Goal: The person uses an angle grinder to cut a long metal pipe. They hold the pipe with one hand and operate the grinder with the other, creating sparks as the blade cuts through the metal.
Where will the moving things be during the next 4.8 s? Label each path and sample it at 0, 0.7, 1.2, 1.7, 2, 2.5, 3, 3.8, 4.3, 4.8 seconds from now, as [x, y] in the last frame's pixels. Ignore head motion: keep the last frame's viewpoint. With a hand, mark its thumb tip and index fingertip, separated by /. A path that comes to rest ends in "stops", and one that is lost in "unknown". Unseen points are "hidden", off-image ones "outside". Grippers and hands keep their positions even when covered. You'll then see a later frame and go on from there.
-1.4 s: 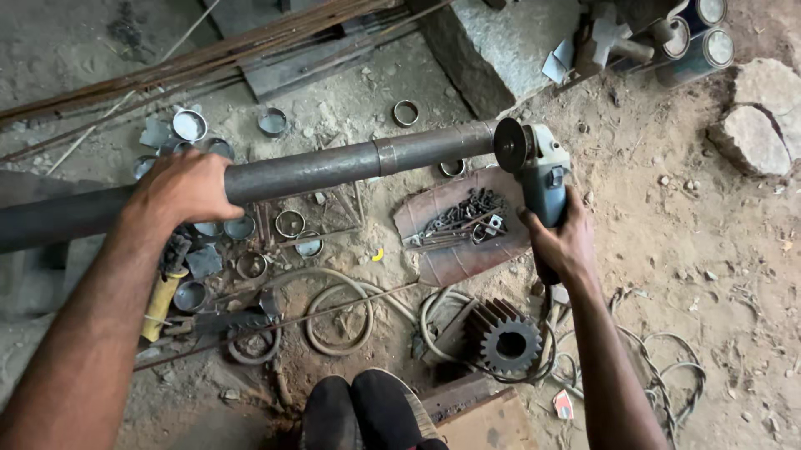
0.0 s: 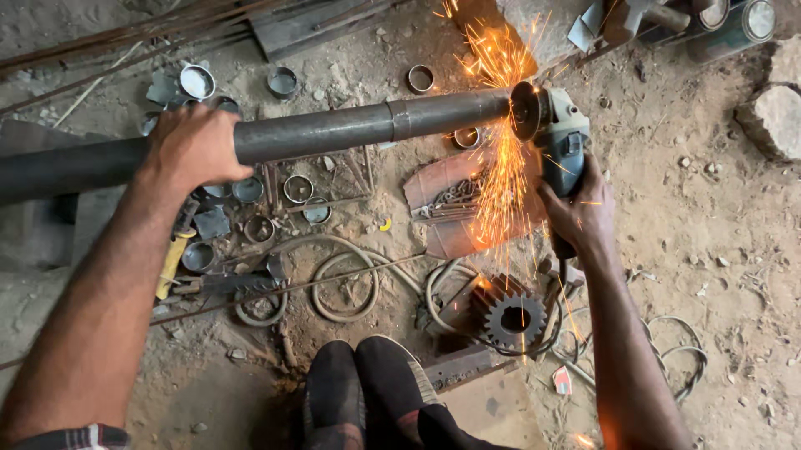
left hand: [245, 171]/[233, 132] [245, 164]/[231, 130] [250, 160]/[231, 129] [242, 156]/[227, 128] [243, 154]/[229, 127] [238, 145]/[227, 121] [237, 142]/[225, 121] [235, 134]/[227, 117] [247, 167]/[227, 129] [247, 166]/[232, 125]

